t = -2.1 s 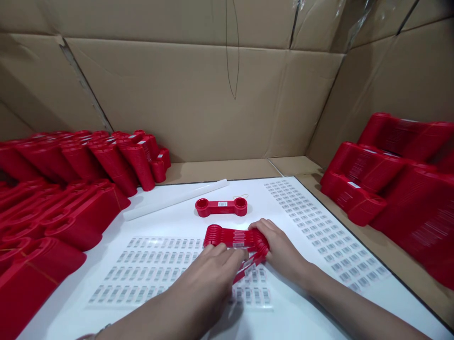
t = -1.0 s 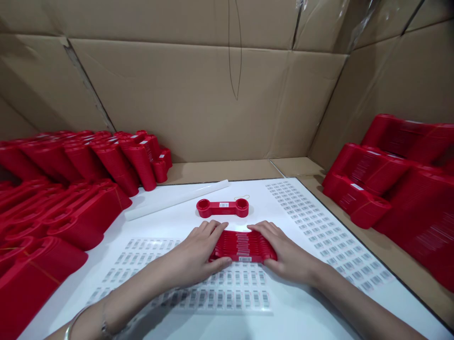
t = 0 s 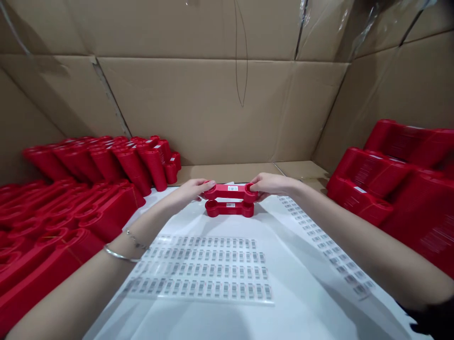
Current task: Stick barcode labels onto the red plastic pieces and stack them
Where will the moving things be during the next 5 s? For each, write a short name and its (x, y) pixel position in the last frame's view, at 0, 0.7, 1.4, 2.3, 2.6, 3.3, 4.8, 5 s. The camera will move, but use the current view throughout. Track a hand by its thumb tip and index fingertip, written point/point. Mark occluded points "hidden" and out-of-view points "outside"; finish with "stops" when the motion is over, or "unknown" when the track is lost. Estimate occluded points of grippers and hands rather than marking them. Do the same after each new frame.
thin yellow rubber band: hidden hidden hidden (251, 189) (249, 182) (245, 195) (237, 200) (238, 185)
left hand: (216, 182)/(217, 189) (214, 185)/(215, 190) (214, 185)/(213, 190) (210, 189)/(213, 193) (210, 190)/(212, 192) (209, 190)/(212, 192) (201, 187)/(206, 191) (201, 183)/(206, 189)
right hand: (252, 193)/(248, 197) (251, 204)/(245, 208) (249, 195)/(247, 194) (251, 193)/(253, 193) (252, 177)/(250, 176) (246, 204)/(246, 191) (246, 216)/(230, 190) (241, 202)/(236, 188)

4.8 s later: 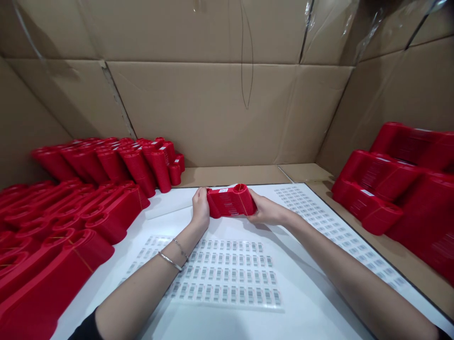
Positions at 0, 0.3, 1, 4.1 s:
stack of red plastic pieces: (230, 197) (231, 193) (239, 187) (170, 159)
short stack of red plastic pieces: (231, 210) (234, 204) (239, 197) hidden
thin yellow rubber band: (243, 202) (243, 187) hidden hidden
left hand: (206, 189)/(211, 193) (206, 185)/(211, 190) (219, 177)/(217, 173) (169, 191)/(163, 187)
right hand: (252, 219)/(235, 192) (247, 204)/(242, 190) (257, 180)/(253, 177) unknown

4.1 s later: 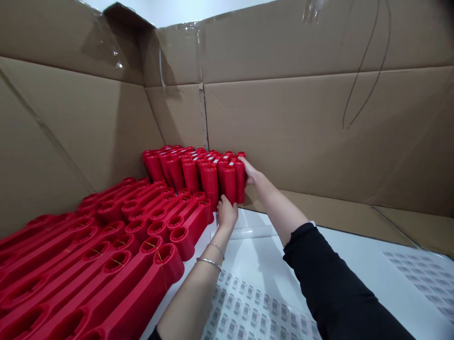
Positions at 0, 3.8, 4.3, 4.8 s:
stack of red plastic pieces: (240, 170) (244, 174) stops
left hand: (234, 204)/(229, 198) (254, 201)/(253, 186) stops

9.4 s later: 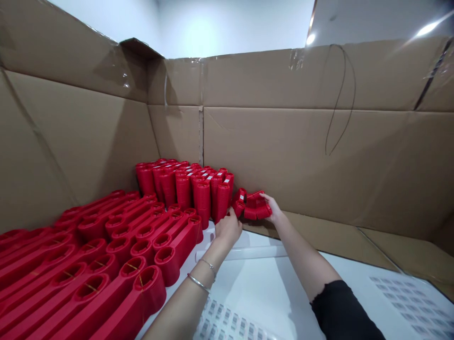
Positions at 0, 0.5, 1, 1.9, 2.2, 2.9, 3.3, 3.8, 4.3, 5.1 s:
stack of red plastic pieces: (258, 198) (274, 201) (278, 239) (319, 247) (323, 275) (298, 264) stops
banded bundle of red plastic pieces: (239, 205) (239, 205) (239, 205) (246, 194) (239, 203) (262, 209) (261, 210) (264, 208) (267, 207) (273, 203)
thin yellow rubber band: hidden hidden hidden (298, 224) (295, 255) (271, 250) stops
left hand: (238, 222)/(232, 211) (241, 222)/(237, 223) (265, 207)/(261, 207) (250, 196)/(249, 188) (247, 194)/(241, 189) (257, 212)/(260, 197) (251, 219)/(245, 195) (253, 217)/(251, 203) (254, 214)/(252, 207) (254, 203)/(252, 203)

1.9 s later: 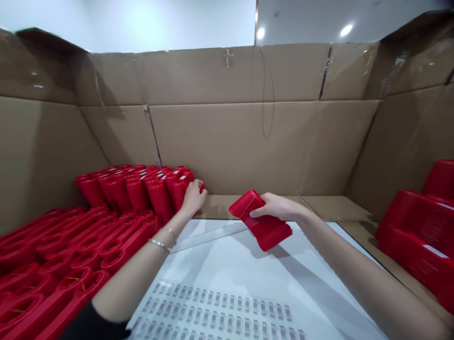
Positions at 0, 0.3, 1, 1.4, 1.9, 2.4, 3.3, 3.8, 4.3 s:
stack of red plastic pieces: (261, 221) (269, 242) (255, 240) stops
banded bundle of red plastic pieces: (201, 190) (200, 199) (221, 201) (220, 202) (221, 199) (224, 197) (228, 194) (229, 194) (229, 199)
thin yellow rubber band: (247, 207) (250, 232) (235, 233) stops
left hand: (205, 191)/(204, 184) (207, 190)/(201, 186) (216, 204)/(219, 190) (212, 212)/(205, 191) (213, 210)/(212, 197) (213, 207)/(212, 200) (213, 196)/(212, 197) (216, 195)/(211, 193) (223, 208)/(219, 197)
right hand: (253, 216)/(250, 213) (263, 242)/(261, 237) (241, 207)/(240, 207) (233, 214)/(228, 202) (233, 209)/(229, 201) (233, 207)/(231, 203) (233, 205)/(231, 199) (233, 210)/(232, 204) (240, 214)/(238, 207)

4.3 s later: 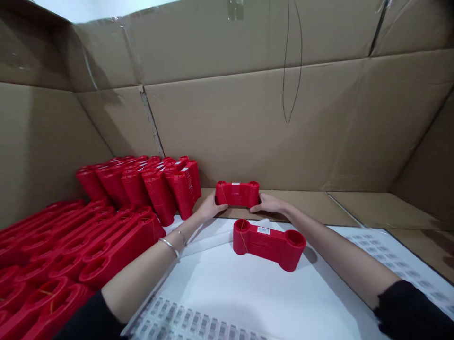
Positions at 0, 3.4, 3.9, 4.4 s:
banded bundle of red plastic pieces: (237, 195) (196, 194) (193, 195) (189, 195)
left hand: (230, 205)/(225, 191) (185, 207)/(187, 203) (186, 206)/(183, 200) (172, 203)/(167, 200)

